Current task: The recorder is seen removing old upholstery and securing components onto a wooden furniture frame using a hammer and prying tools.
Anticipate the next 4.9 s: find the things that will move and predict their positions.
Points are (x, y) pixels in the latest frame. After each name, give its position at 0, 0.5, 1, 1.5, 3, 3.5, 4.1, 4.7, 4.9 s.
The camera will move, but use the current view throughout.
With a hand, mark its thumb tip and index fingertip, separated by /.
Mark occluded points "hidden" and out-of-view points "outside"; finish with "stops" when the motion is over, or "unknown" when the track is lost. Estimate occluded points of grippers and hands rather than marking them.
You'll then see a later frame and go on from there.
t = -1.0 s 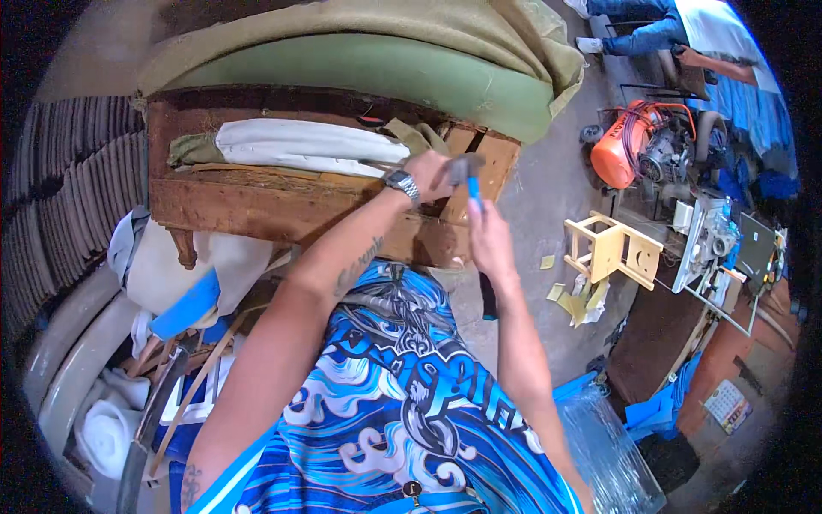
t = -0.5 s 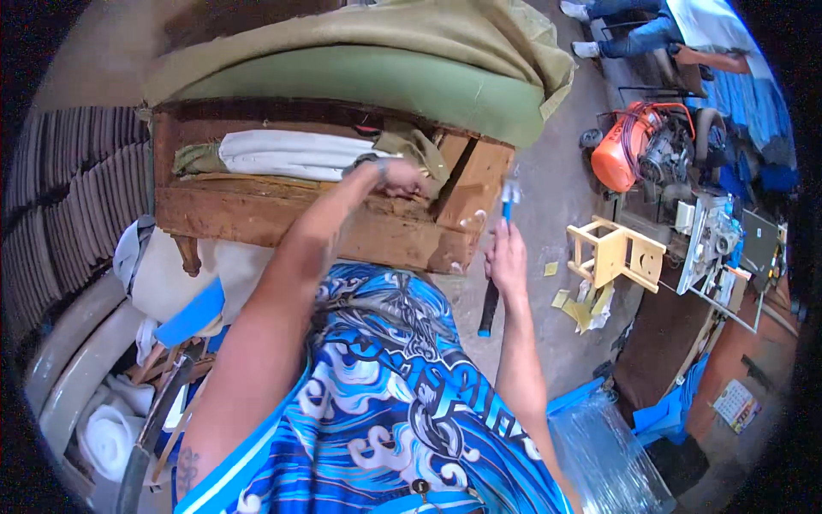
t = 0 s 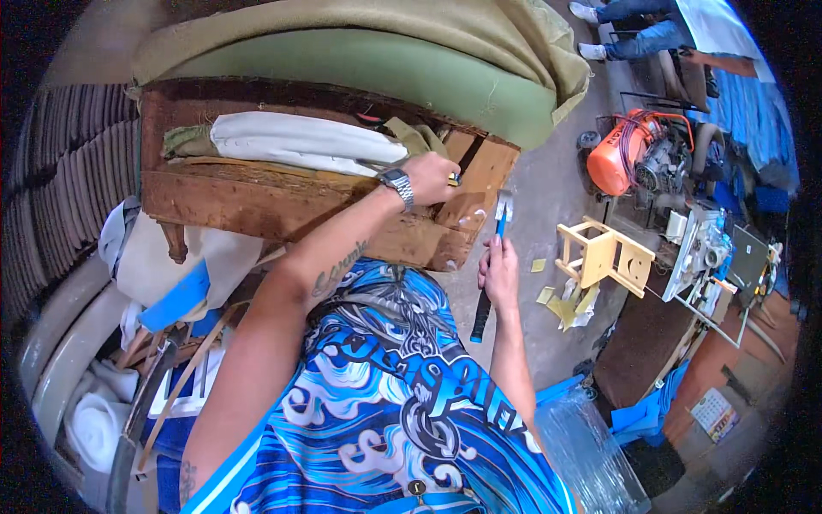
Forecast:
claw hammer with blue and black handle: (495, 257) (515, 238) (462, 211) (494, 274) (498, 275) (490, 272) (496, 254) (478, 220) (343, 120)
screwdriver with yellow and black handle: (417, 175) (415, 160) (404, 157) (437, 203) (428, 209) (331, 162) (333, 167) (337, 172) (343, 168)
left hand: (457, 189)/(451, 177) (456, 164)/(446, 162) (447, 168)/(438, 165) (467, 222)/(464, 216) (447, 228)/(445, 217) (293, 125)/(302, 147) (284, 144)/(299, 154) (292, 148)/(303, 153) (300, 149)/(309, 148)
right hand: (496, 238)/(485, 247) (515, 219)/(501, 227) (467, 187)/(471, 198) (496, 256)/(484, 267) (510, 252)/(493, 260) (493, 249)/(483, 256) (491, 234)/(487, 243) (457, 202)/(464, 203) (334, 140)/(355, 126)

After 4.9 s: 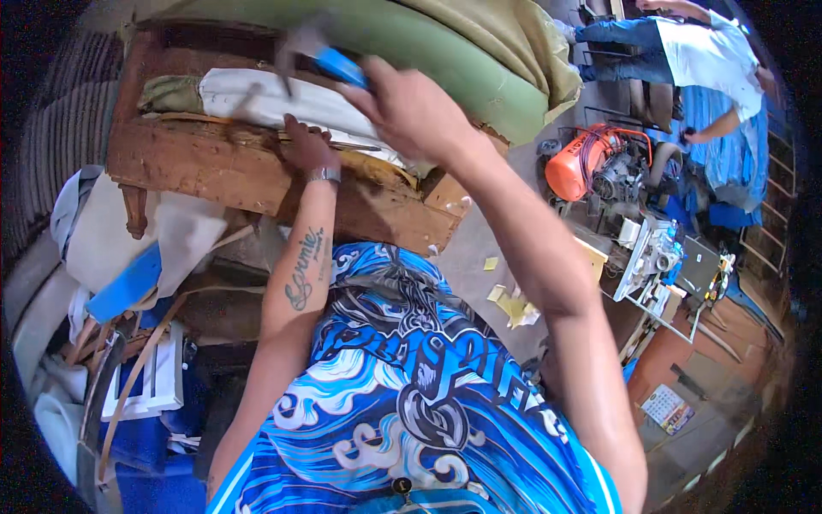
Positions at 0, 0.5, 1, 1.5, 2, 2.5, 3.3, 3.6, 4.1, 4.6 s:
claw hammer with blue and black handle: (366, 84) (334, 101) (421, 87) (439, 113) (410, 118) (356, 98) (366, 125) (428, 166) (346, 115) (365, 102)
screwdriver with yellow and black handle: (329, 144) (336, 140) (344, 136) (343, 148) (342, 150) (349, 153) (350, 142) (345, 152) (345, 159) (378, 131)
left hand: (288, 118)/(296, 120) (308, 107)/(318, 101) (313, 106)/(324, 127) (312, 116)/(318, 131) (315, 121)/(322, 128) (326, 124)/(334, 131) (319, 117)/(325, 118) (305, 127)/(321, 126) (318, 123)/(337, 123) (379, 108)/(378, 128)
right hand: (356, 102)/(374, 93) (295, 137)/(296, 127) (407, 96)/(423, 92) (431, 120)/(441, 111) (401, 128)/(414, 112) (350, 122)/(361, 94) (365, 145)/(376, 129) (421, 171)/(430, 156) (308, 150)/(315, 136) (370, 121)/(378, 103)

